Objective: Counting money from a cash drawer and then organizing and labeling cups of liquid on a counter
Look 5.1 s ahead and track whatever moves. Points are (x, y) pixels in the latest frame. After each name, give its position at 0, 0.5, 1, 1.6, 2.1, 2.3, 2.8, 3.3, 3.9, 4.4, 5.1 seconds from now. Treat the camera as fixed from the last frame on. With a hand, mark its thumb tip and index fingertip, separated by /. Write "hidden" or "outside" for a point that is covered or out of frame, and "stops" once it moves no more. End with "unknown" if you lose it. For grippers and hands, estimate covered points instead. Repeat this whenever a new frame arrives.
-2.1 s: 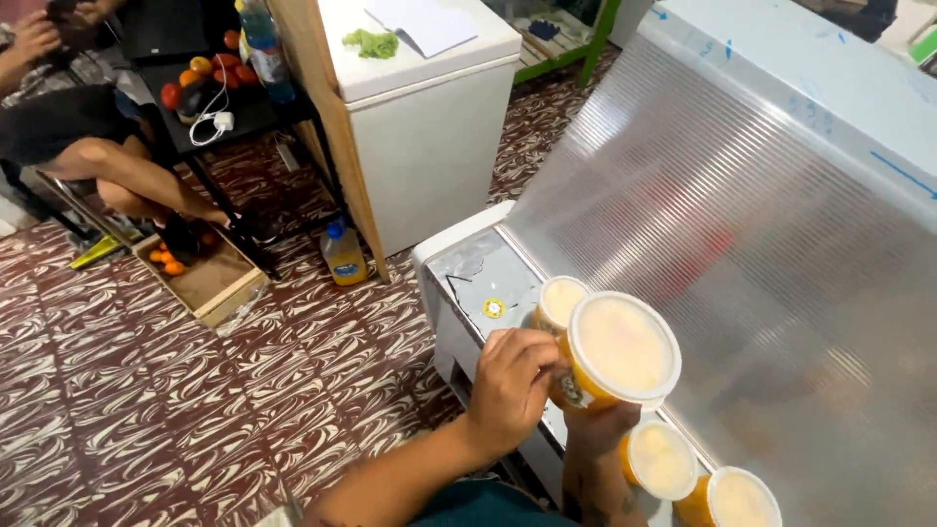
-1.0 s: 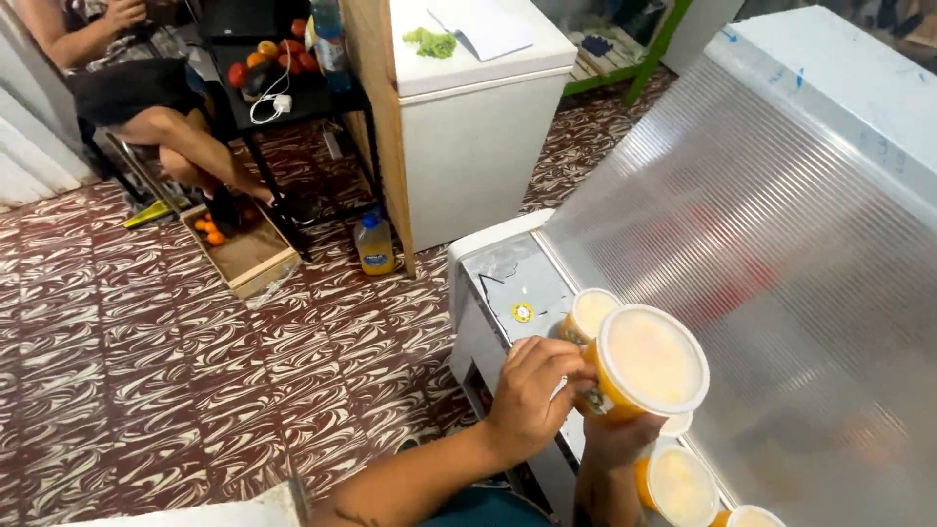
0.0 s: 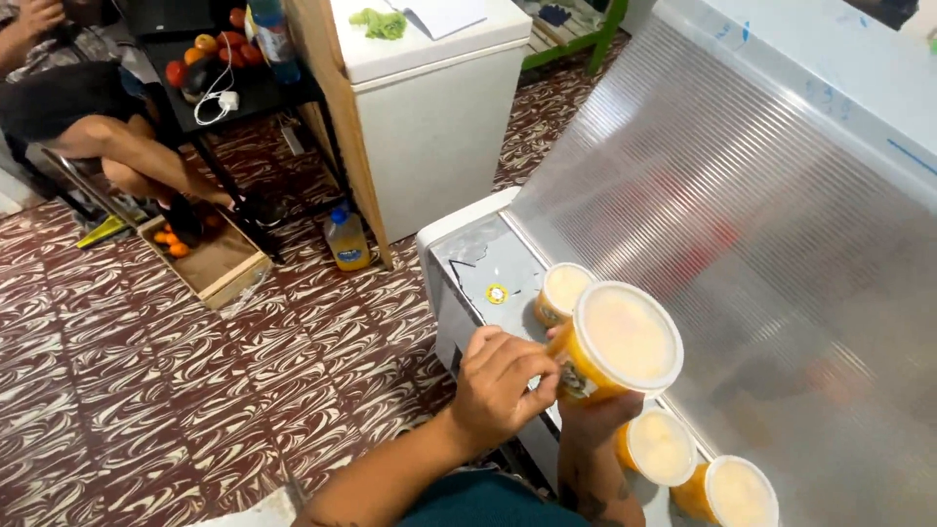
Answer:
large lidded cup of orange liquid: (616, 346) (614, 349) (612, 349) (609, 345) (611, 344) (612, 346) (609, 344) (605, 343) (617, 332) (609, 324) (611, 325)
left hand: (556, 366)/(549, 372) (553, 365)/(555, 359) (535, 416)/(530, 408) (497, 363)/(513, 352) (442, 344)/(442, 341) (442, 348)/(458, 334) (560, 389)/(551, 381) (550, 376)/(541, 370) (553, 366)/(546, 365) (546, 338)/(538, 346) (553, 352)/(547, 351)
right hand: (639, 395)/(570, 333) (635, 400)/(563, 337) (630, 390)/(574, 327) (636, 390)/(577, 322) (649, 395)/(603, 315) (652, 397)/(607, 313) (644, 404)/(608, 319) (628, 400)/(623, 325) (597, 372)/(636, 347) (603, 373)/(640, 318) (609, 368)/(628, 316)

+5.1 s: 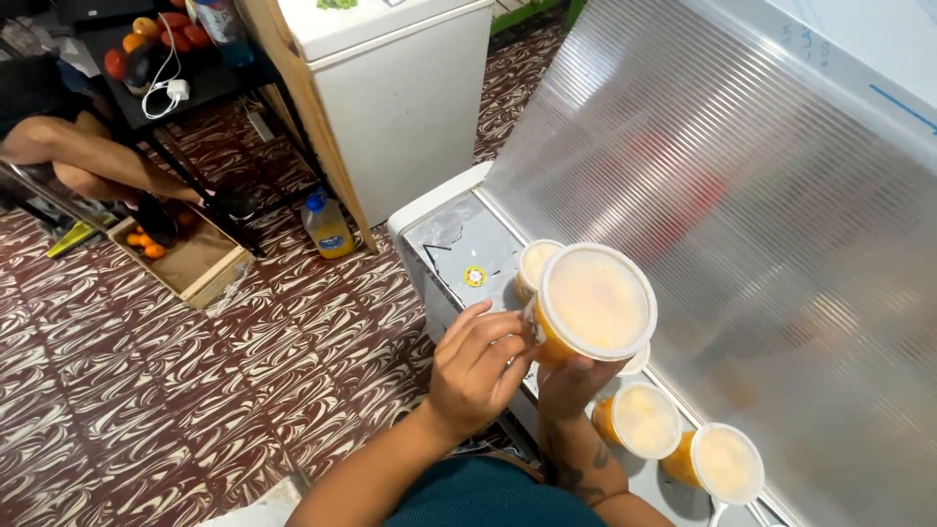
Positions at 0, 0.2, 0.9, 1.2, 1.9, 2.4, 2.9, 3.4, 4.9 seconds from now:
large lidded cup of orange liquid: (593, 307) (589, 308) (591, 313) (591, 317) (592, 321) (591, 314) (583, 316) (586, 317) (423, 288)
left hand: (532, 343)/(526, 343) (521, 343)/(515, 345) (462, 320)/(476, 309) (469, 321)/(468, 315) (517, 368)/(530, 360) (520, 351)/(524, 349) (515, 350)/(514, 351) (511, 347)/(517, 346) (399, 351)/(391, 167)
right hand: (592, 353)/(611, 295) (595, 356)/(611, 297) (627, 358)/(588, 284) (622, 370)/(570, 290) (631, 381)/(556, 299) (610, 369)/(572, 293) (587, 363)/(607, 291) (578, 356)/(607, 290) (493, 256)/(435, 213)

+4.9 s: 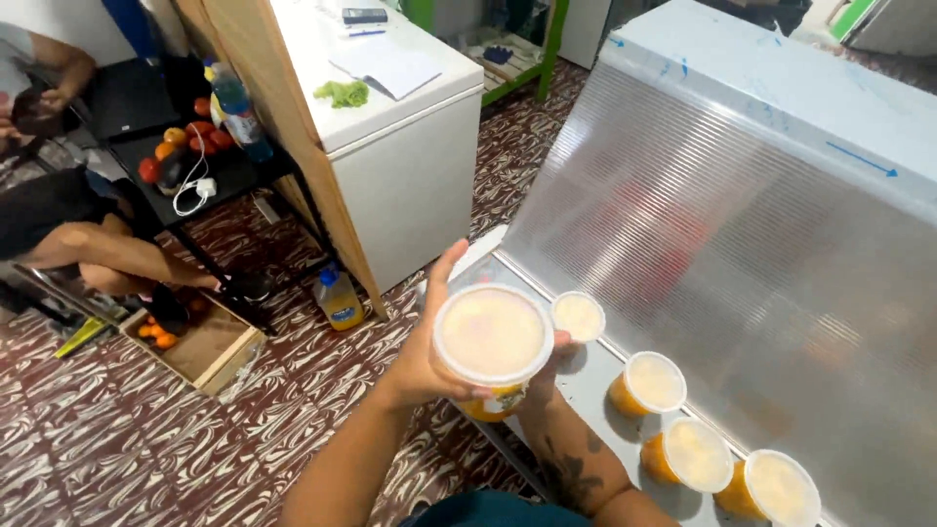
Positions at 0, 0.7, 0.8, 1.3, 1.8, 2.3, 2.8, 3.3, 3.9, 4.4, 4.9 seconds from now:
large lidded cup of orange liquid: (492, 348) (381, 299) (378, 298) (365, 294) (356, 298) (365, 313) (384, 327) (381, 329) (379, 333) (382, 339) (377, 341)
left hand: (488, 408)/(455, 246) (404, 342)/(326, 231) (414, 348)/(324, 232) (405, 335)/(310, 238) (396, 336)/(298, 246) (402, 351)/(303, 264) (417, 368)/(327, 289) (414, 369)/(323, 294) (413, 373)/(325, 300) (413, 378)/(323, 304) (409, 385)/(320, 306)
right hand: (548, 313)/(487, 280) (415, 353)/(434, 330) (408, 350)/(427, 331) (407, 338)/(410, 321) (395, 341)/(407, 320) (402, 352)/(419, 311) (408, 360)/(410, 316) (416, 355)/(413, 324) (403, 361)/(402, 315) (416, 367)/(410, 327) (413, 381)/(410, 331)

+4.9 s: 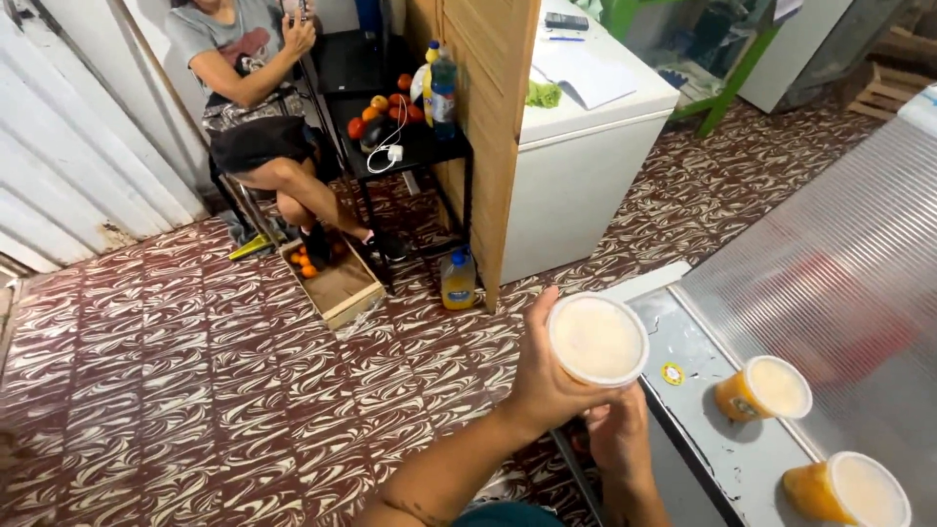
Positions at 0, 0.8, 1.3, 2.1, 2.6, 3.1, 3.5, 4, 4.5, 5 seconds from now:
large lidded cup of orange liquid: (596, 343) (592, 341) (551, 324) (570, 344) (617, 363) (672, 372) (707, 391) (719, 397) (719, 402) (727, 406)
left hand: (619, 395)/(546, 292) (614, 391)/(542, 291) (583, 378)/(498, 271) (602, 397)/(526, 286) (637, 420)/(574, 302) (702, 427)/(619, 310) (749, 455)/(652, 332) (764, 459)/(666, 335) (760, 461)/(666, 338) (766, 465)/(671, 341)
right hand: (616, 391)/(596, 339) (605, 381)/(590, 340) (615, 384)/(599, 372) (583, 394)/(570, 351) (627, 393)/(608, 348) (662, 419)/(633, 382) (705, 433)/(671, 405) (736, 437)/(697, 411) (731, 440)/(687, 412) (751, 442)/(696, 415)

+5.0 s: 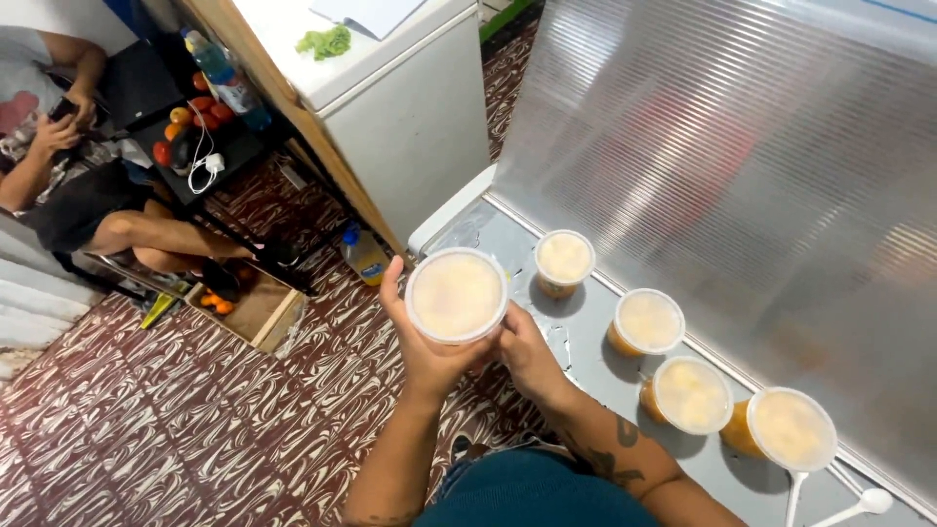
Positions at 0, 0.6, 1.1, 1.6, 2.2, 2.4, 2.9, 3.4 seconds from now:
left hand: (502, 338)/(392, 261) (504, 337)/(394, 262) (510, 340)/(400, 266) (507, 327)/(410, 259) (500, 335)/(403, 264) stops
right hand: (481, 325)/(464, 314) (482, 326)/(467, 318) (487, 338)/(473, 317) (502, 322)/(484, 310) (497, 326)/(486, 313) (501, 325)/(485, 323) (502, 327)/(481, 327) (514, 330)/(491, 315)

